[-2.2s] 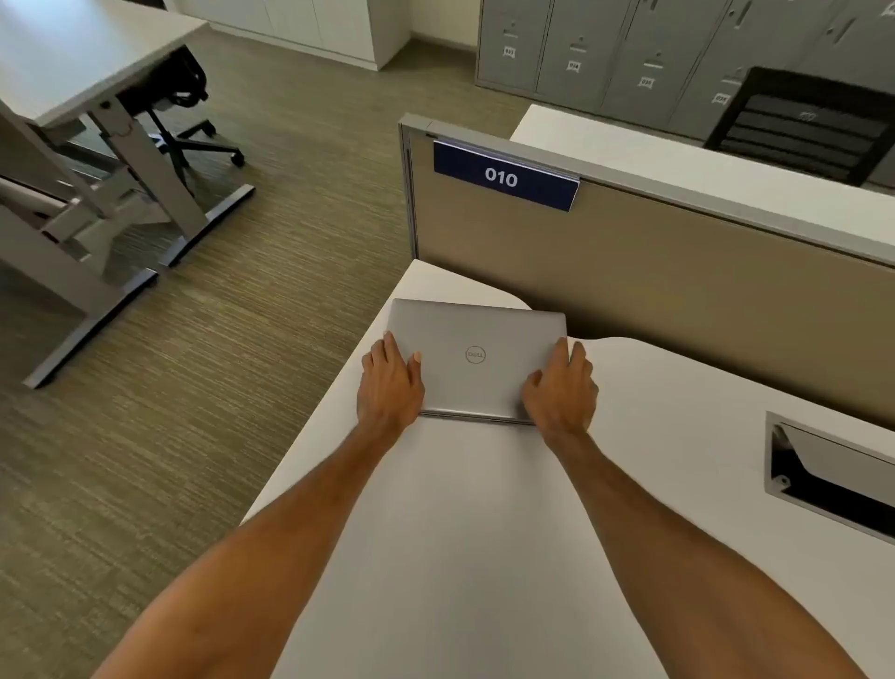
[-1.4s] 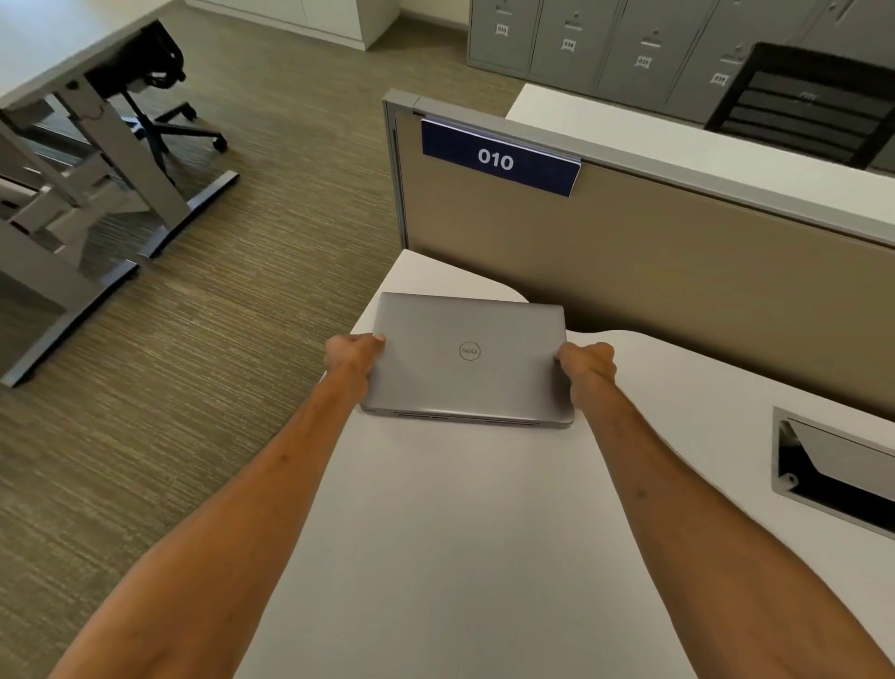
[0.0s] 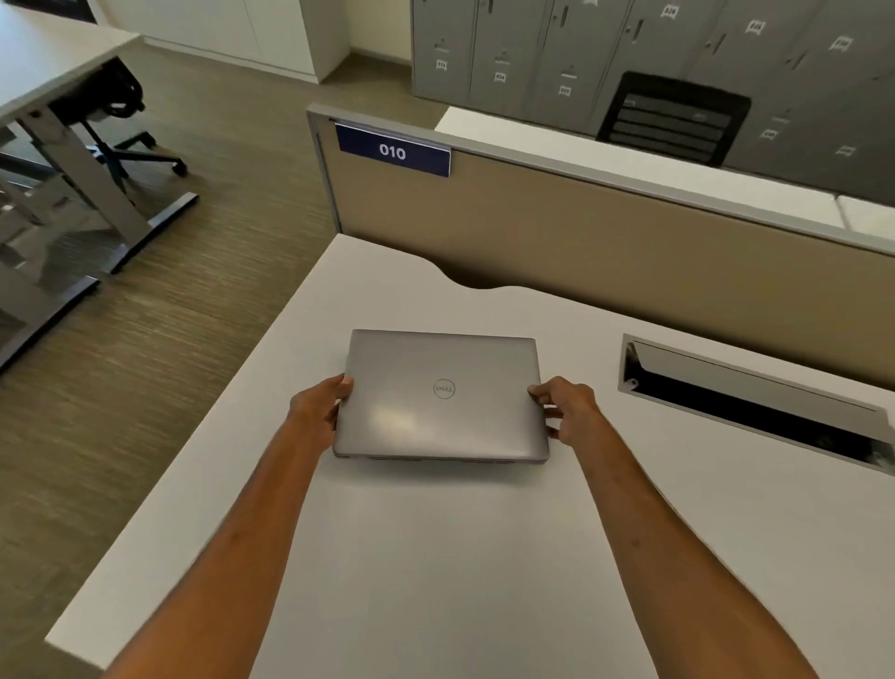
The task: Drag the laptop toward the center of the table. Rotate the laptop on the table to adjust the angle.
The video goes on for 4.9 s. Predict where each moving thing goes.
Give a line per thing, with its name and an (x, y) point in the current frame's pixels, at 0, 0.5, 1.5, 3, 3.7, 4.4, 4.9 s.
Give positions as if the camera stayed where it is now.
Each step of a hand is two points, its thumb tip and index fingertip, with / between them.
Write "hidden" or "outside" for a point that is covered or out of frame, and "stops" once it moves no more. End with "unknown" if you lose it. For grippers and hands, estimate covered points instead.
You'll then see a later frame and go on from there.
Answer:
silver Dell laptop: (443, 391) (555, 495) (668, 591) (674, 591) (678, 589) (672, 607) (681, 610)
left hand: (356, 383)/(354, 382) (460, 476)/(457, 475) (567, 548)/(557, 530) (583, 563)/(588, 560) (591, 593)/(591, 591) outside/(599, 665) outside/(563, 651)
right hand: (530, 398)/(535, 398) (655, 518)/(658, 515) (781, 630)/(784, 635) (790, 625)/(786, 627) (794, 594)/(783, 590) (742, 539)/(732, 535) (755, 538)/(747, 516)

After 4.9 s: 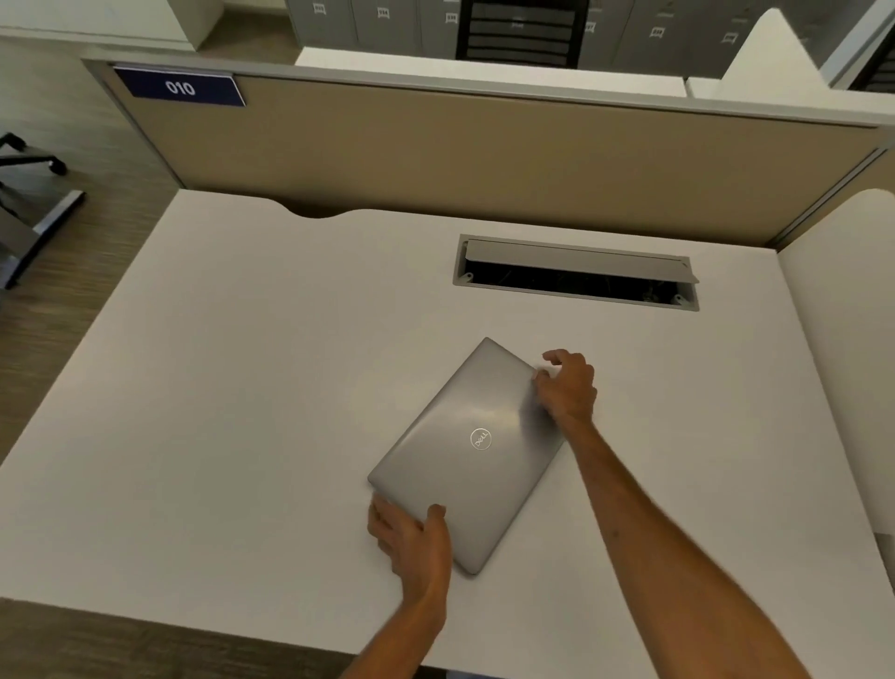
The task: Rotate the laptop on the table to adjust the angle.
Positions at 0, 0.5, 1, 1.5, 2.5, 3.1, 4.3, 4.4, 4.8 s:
silver Dell laptop: (480, 441) (479, 441) (480, 441) (476, 450) (471, 460) (470, 461) (471, 466) (472, 463) (476, 480)
left hand: (436, 507)/(380, 491) (439, 401)/(441, 392) (449, 408)/(450, 394) (443, 429)/(425, 410) (445, 500)/(419, 484) (403, 457)/(374, 429) (404, 408)/(413, 407) (399, 414)/(408, 416) (389, 455)/(394, 461)
right hand: (545, 374)/(545, 360) (541, 484)/(545, 480) (532, 466)/(528, 484) (535, 458)/(534, 470) (507, 416)/(512, 411) (558, 468)/(564, 444) (558, 525)/(552, 531) (561, 513)/(557, 518) (571, 499)/(576, 503)

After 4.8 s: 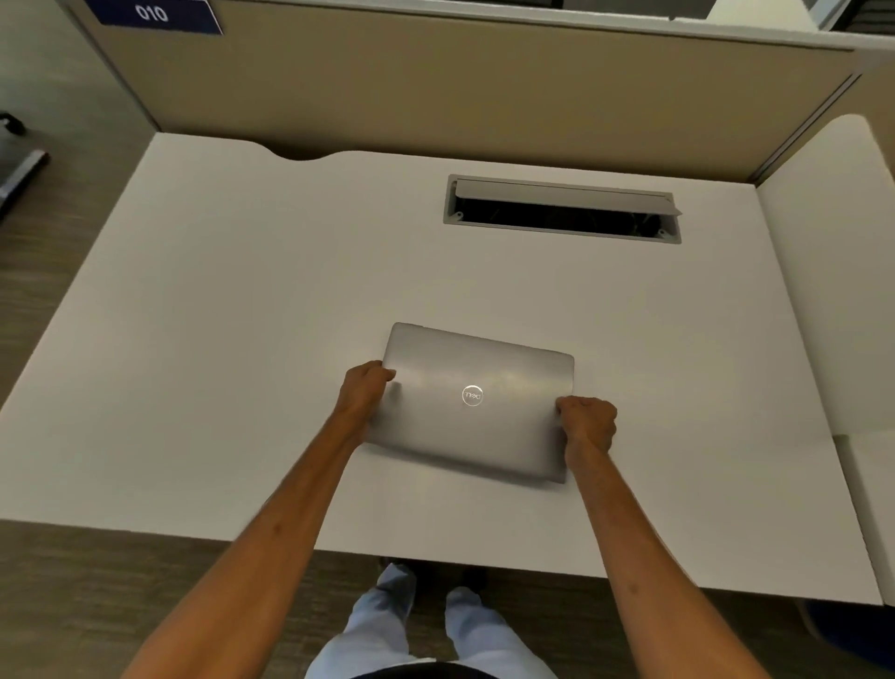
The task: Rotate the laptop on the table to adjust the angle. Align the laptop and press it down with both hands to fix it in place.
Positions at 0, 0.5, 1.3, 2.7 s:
left hand: (390, 377)/(395, 383) (391, 387)/(389, 387) (392, 389)/(398, 388) (400, 396)/(379, 369)
right hand: (561, 412)/(566, 417) (568, 402)/(567, 406) (567, 405)/(566, 410) (566, 399)/(577, 391)

